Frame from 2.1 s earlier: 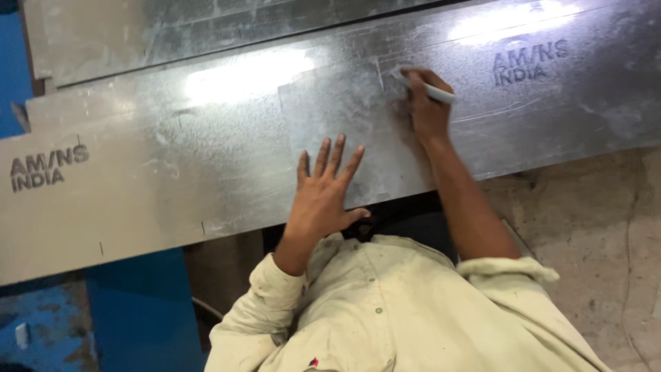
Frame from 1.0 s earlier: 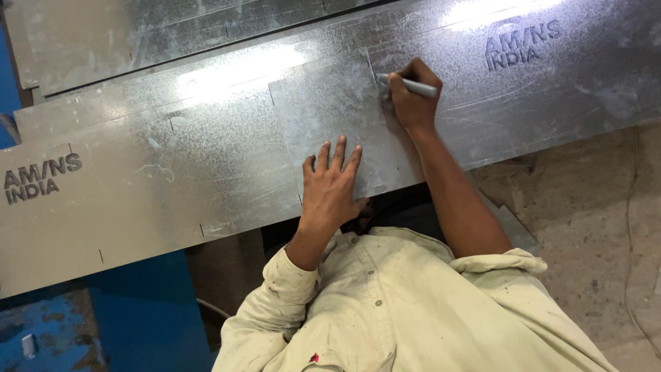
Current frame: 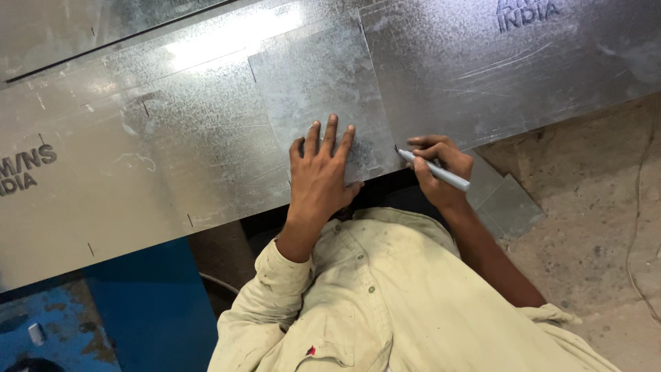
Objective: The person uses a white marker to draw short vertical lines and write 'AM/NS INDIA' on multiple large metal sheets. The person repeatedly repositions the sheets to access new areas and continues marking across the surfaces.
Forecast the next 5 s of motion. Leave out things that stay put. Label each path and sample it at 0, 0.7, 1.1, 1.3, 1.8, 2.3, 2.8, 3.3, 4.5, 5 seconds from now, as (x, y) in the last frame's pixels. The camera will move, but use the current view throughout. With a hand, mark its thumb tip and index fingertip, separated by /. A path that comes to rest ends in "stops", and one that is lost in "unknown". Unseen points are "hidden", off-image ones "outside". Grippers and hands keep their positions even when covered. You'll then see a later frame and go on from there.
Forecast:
white marker pen: (435, 169) (468, 151) (486, 140) (495, 136) (443, 148) (387, 155) (399, 162) (403, 156) (387, 140) (387, 140)
small rectangular metal template plate: (323, 103) (311, 134) (286, 138) (262, 140) (226, 153) (298, 119) (333, 120) (337, 116) (324, 100) (324, 98)
long galvanized steel sheet stamped AM/NS INDIA: (330, 109) (167, 183) (142, 196) (212, 155) (260, 134) (190, 130) stops
left hand: (356, 186)/(350, 127) (249, 243)/(259, 252) (222, 231)/(231, 233) (186, 239)/(190, 240) (207, 181)/(166, 177) (292, 149)/(257, 128) (319, 219)/(292, 161) (315, 202)/(298, 159) (301, 187)/(275, 138) (300, 188)/(274, 136)
right hand: (417, 154)/(418, 157) (403, 92)/(412, 76) (475, 99)/(478, 97) (488, 124)/(491, 128) (425, 160)/(434, 142) (363, 192)/(362, 141) (371, 195)/(378, 145) (369, 186)/(386, 137) (352, 170)/(371, 124) (353, 170)/(372, 125)

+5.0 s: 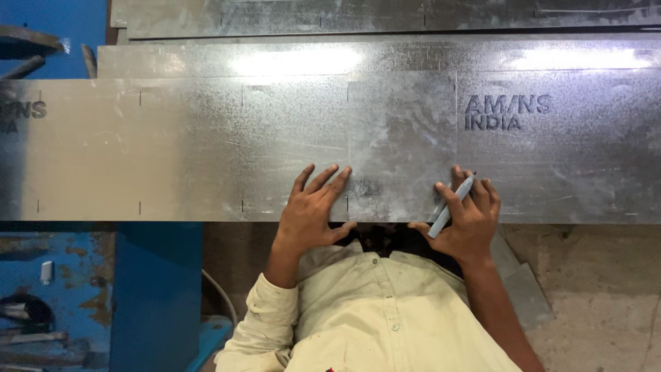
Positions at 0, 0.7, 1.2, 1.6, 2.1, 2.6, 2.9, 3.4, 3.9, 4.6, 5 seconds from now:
white marker pen: (451, 206) (476, 229) (471, 230) (468, 225) (473, 222) (499, 218) (543, 126) (500, 96) (490, 91) (503, 187) (500, 221)
small rectangular metal template plate: (403, 148) (404, 148) (403, 148) (399, 147) (403, 145) (412, 141) (409, 136) stops
left hand: (353, 223)/(348, 169) (350, 225)/(350, 172) (344, 226)/(343, 173) (344, 224)/(343, 171) (347, 221)/(348, 165) (354, 218)/(350, 159) (405, 209)/(404, 141) (436, 217)/(441, 154) (439, 211)/(442, 157) (442, 213)/(447, 157) (446, 213)/(452, 158)
right hand: (409, 222)/(441, 186) (452, 228)/(462, 214) (450, 223)/(455, 213) (446, 223)/(454, 210) (447, 224)/(458, 209) (467, 216)/(479, 198) (557, 117)/(534, 96) (479, 78)/(485, 87) (473, 75)/(478, 83) (492, 168)/(492, 174) (486, 201)/(488, 205)

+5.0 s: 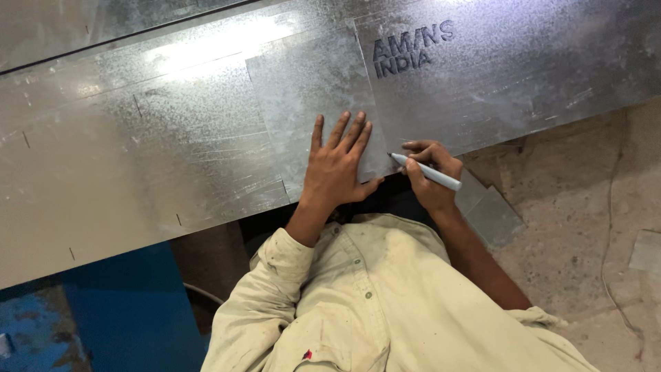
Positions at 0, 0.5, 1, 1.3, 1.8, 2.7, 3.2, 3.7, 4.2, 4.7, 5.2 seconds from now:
white marker pen: (428, 173) (440, 166) (507, 112) (490, 122) (400, 158) (384, 166) (364, 172) (364, 172) (365, 169) (368, 169) (393, 163)
small rectangular metal template plate: (318, 109) (318, 109) (326, 104) (313, 115) (216, 141) (314, 118) (305, 108) (304, 108) (306, 106) (306, 104) (305, 101)
long galvanized steel sheet stamped AM/NS INDIA: (294, 119) (294, 119) (254, 131) (237, 142) (270, 123) (178, 138) stops
left hand: (378, 179)/(367, 124) (375, 179)/(362, 124) (341, 169)/(345, 156) (327, 178)/(332, 166) (252, 218)/(228, 190) (286, 189)/(258, 160) (291, 203)/(264, 156) (286, 198)/(265, 160) (290, 196)/(266, 159) (288, 198)/(266, 158) (281, 197)/(265, 156)
right hand: (410, 157)/(414, 160) (421, 152)/(421, 150) (502, 126)/(499, 103) (492, 124)/(484, 110) (393, 165)/(384, 151) (361, 190)/(363, 153) (348, 182)/(344, 158) (348, 182)/(342, 158) (347, 179)/(344, 158) (348, 179)/(348, 155) (369, 168)/(374, 149)

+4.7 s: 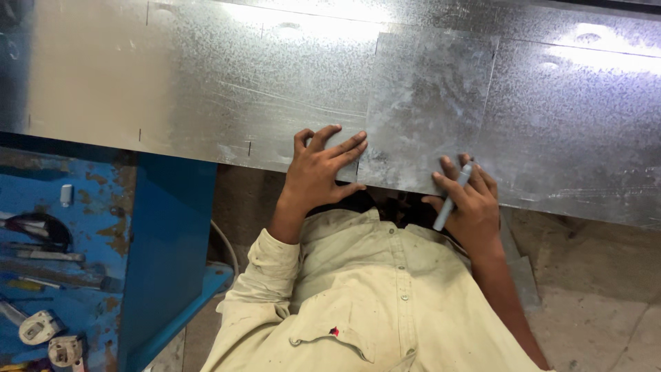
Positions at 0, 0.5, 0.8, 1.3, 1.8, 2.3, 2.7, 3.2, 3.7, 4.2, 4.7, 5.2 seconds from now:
white marker pen: (452, 197) (479, 203) (479, 203) (483, 200) (488, 205) (489, 208) (488, 209) (501, 204) (516, 76) (518, 78) (517, 92) (501, 207)
small rectangular metal template plate: (429, 111) (431, 107) (430, 106) (431, 105) (439, 101) (436, 109) (443, 105) (449, 107) (447, 101) stops
left hand: (364, 189)/(364, 144) (358, 185)/(366, 141) (358, 187)/(364, 145) (358, 183)/(363, 144) (359, 185)/(368, 142) (357, 186)/(368, 144) (362, 182)/(371, 142) (368, 187)/(375, 136) (429, 196)/(452, 140) (426, 191)/(448, 144) (427, 190)/(448, 142) (432, 191)/(453, 140)
right hand: (427, 198)/(440, 176) (451, 197)/(467, 182) (451, 197)/(466, 183) (453, 201)/(471, 182) (465, 202)/(475, 187) (462, 204)/(474, 190) (465, 203)/(476, 193) (472, 200)/(487, 184) (506, 61)/(514, 51) (510, 59)/(511, 69) (507, 72)/(507, 84) (493, 189)/(492, 186)

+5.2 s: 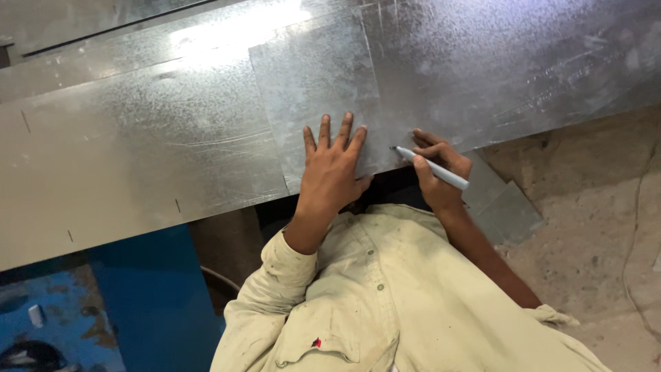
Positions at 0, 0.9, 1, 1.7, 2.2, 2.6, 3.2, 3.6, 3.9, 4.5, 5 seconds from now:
white marker pen: (433, 168) (469, 137) (482, 110) (469, 137) (461, 154) (456, 151) (402, 167) (384, 156) (381, 154) (380, 147) (381, 148)
small rectangular metal template plate: (322, 101) (322, 101) (322, 101) (180, 160) (217, 138) (209, 136) (335, 117) (325, 112) (323, 106) (322, 95) (323, 95)
long galvanized steel sheet stamped AM/NS INDIA: (294, 112) (294, 112) (294, 112) (204, 150) (298, 116) (275, 117) (236, 122) stops
left hand: (366, 179)/(362, 126) (362, 178)/(353, 124) (325, 173)/(306, 132) (140, 223)/(104, 220) (98, 196)/(76, 202) (178, 157)/(142, 157) (316, 161)/(276, 134) (288, 202)/(260, 152) stops
right hand: (418, 155)/(417, 151) (450, 123)/(455, 102) (457, 107)/(464, 88) (493, 103)/(491, 90) (456, 151)/(452, 135) (444, 155)/(443, 132) (375, 201)/(384, 149) (364, 186)/(365, 142) (357, 179)/(361, 138) (354, 173)/(363, 134) (355, 173)/(363, 135)

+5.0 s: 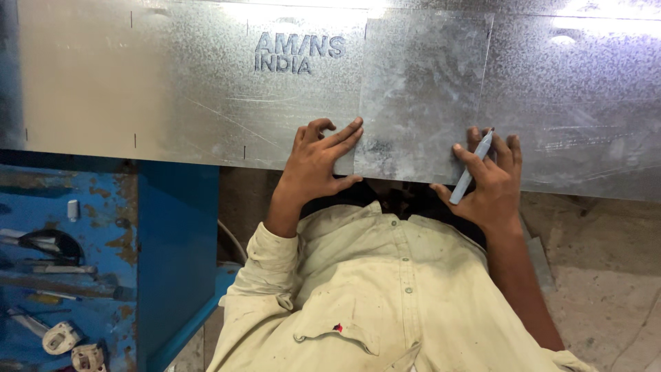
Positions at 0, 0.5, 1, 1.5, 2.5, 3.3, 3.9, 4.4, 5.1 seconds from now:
white marker pen: (472, 167) (471, 167) (469, 166) (468, 166) (483, 177) (488, 185) (480, 182) (477, 178) (504, 180)
left hand: (357, 183)/(359, 131) (357, 183)/(360, 133) (353, 182)/(360, 133) (354, 182)/(360, 134) (355, 181)/(359, 132) (362, 178)/(363, 137) (353, 181)/(353, 139) (354, 179)/(353, 138) (377, 166)/(363, 123)
right hand: (434, 183)/(458, 149) (432, 183)/(458, 149) (429, 185)/(455, 149) (428, 186)/(453, 150) (446, 188)/(469, 156) (457, 186)/(473, 168) (450, 184)/(466, 164) (449, 184)/(465, 164) (470, 189)/(490, 162)

